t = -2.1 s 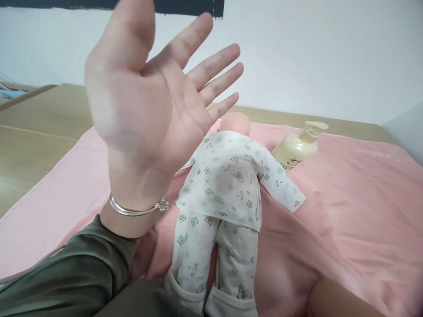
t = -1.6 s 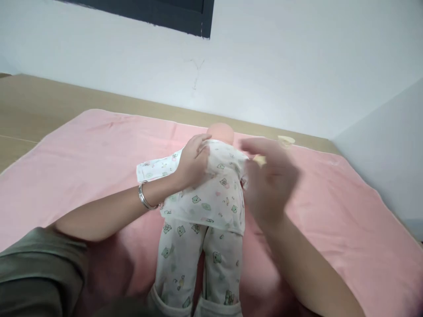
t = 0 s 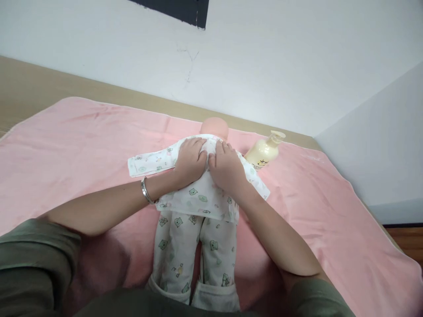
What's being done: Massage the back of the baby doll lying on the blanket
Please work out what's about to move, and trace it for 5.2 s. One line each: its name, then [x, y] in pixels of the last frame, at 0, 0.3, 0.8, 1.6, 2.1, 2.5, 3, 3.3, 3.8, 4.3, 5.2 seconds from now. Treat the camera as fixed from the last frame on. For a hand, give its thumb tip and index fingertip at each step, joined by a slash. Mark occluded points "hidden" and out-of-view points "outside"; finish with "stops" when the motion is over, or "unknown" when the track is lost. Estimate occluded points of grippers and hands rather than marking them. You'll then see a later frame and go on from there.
left hand: [203, 149]/[207, 143] [208, 150]/[207, 145] [206, 146]/[205, 150] [210, 154]/[211, 152] [210, 153]/[208, 154] [204, 144]/[203, 152] [206, 149]/[208, 147] [207, 150]/[207, 142] [206, 150]/[206, 141] [207, 149]/[206, 141] [211, 157]/[211, 145]
right hand: [213, 154]/[216, 141] [216, 152]/[213, 146] [211, 162]/[210, 153] [217, 148]/[218, 148] [217, 149]/[216, 152] [214, 158]/[211, 158] [213, 156]/[212, 156] [217, 151]/[214, 149] [216, 151]/[216, 144] [215, 150]/[217, 143] [217, 148]/[218, 148]

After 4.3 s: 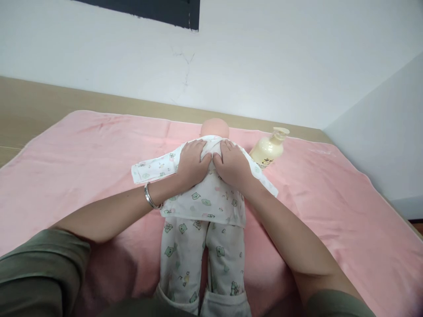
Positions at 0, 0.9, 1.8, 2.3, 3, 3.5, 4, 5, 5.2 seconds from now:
left hand: [208, 152]/[207, 143] [212, 159]/[212, 147] [207, 151]/[208, 150] [210, 154]/[212, 155] [207, 150]/[207, 143] [207, 154]/[209, 143] [202, 152]/[208, 144] [201, 151]/[209, 145] unknown
right hand: [216, 152]/[218, 144] [219, 149]/[220, 150] [213, 158]/[218, 148] [216, 151]/[218, 150] [215, 151]/[216, 146] [216, 146]/[217, 150] [216, 159]/[214, 141] [215, 155]/[211, 140] [216, 151]/[209, 135]

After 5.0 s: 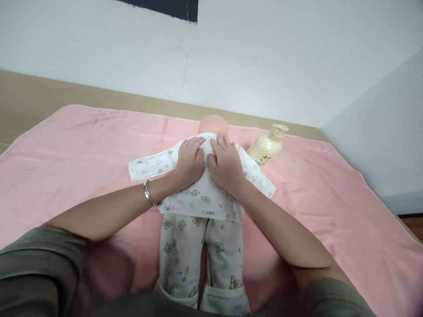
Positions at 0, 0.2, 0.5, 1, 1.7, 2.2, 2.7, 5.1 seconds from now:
right hand: [214, 152]/[210, 137] [215, 148]/[208, 132] [211, 151]/[211, 137] [231, 160]/[222, 156] [282, 109]/[281, 105] [271, 117]/[259, 131] unknown

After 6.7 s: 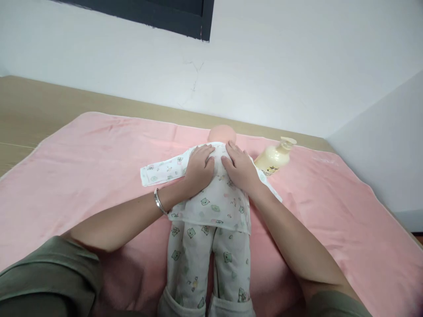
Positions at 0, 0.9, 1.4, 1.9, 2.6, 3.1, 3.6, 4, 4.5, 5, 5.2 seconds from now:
left hand: [210, 157]/[216, 149] [206, 157]/[215, 150] [209, 157]/[214, 148] [210, 154]/[216, 151] [212, 157]/[214, 152] [213, 155]/[216, 157] [214, 155]/[213, 159] [216, 166]/[217, 169] [212, 155]/[214, 150] stops
right hand: [223, 157]/[224, 144] [213, 169]/[211, 151] [213, 171]/[212, 152] [214, 172]/[212, 153] [217, 170]/[218, 154] [216, 171]/[221, 153] [216, 174]/[219, 156] [223, 158]/[228, 151] [220, 161]/[222, 149] [220, 160]/[224, 147] [219, 160]/[225, 145]

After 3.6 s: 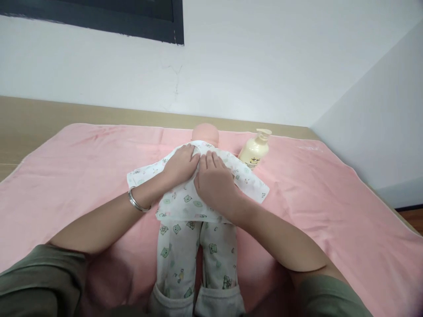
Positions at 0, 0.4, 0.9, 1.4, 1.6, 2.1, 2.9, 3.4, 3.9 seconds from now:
left hand: [198, 153]/[198, 157] [199, 163]/[202, 165] [196, 153]/[198, 148] [195, 153]/[198, 146] [196, 156]/[199, 148] [196, 154]/[200, 154] [202, 164]/[206, 163] [200, 161]/[202, 165] [196, 152]/[198, 151]
right hand: [200, 170]/[202, 153] [207, 155]/[212, 148] [204, 158]/[206, 146] [204, 156]/[208, 145] [202, 157]/[209, 143] [203, 164]/[202, 156] [210, 155]/[213, 150] [208, 153]/[211, 148] [201, 162]/[201, 150]

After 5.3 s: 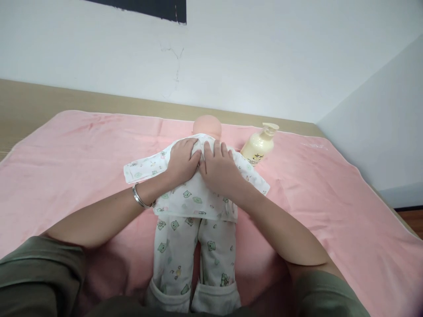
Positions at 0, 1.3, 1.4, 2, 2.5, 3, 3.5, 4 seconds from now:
left hand: [198, 149]/[200, 142] [195, 151]/[198, 140] [194, 147]/[198, 139] [194, 146]/[198, 145] [196, 148]/[200, 145] [201, 158]/[202, 144] [198, 151]/[198, 139] [195, 151]/[198, 142]
right hand: [202, 160]/[206, 143] [202, 160]/[203, 145] [201, 166]/[200, 150] [203, 164]/[201, 150] [203, 164]/[204, 148] [209, 146]/[212, 143] [210, 155]/[210, 136] [205, 154]/[202, 138]

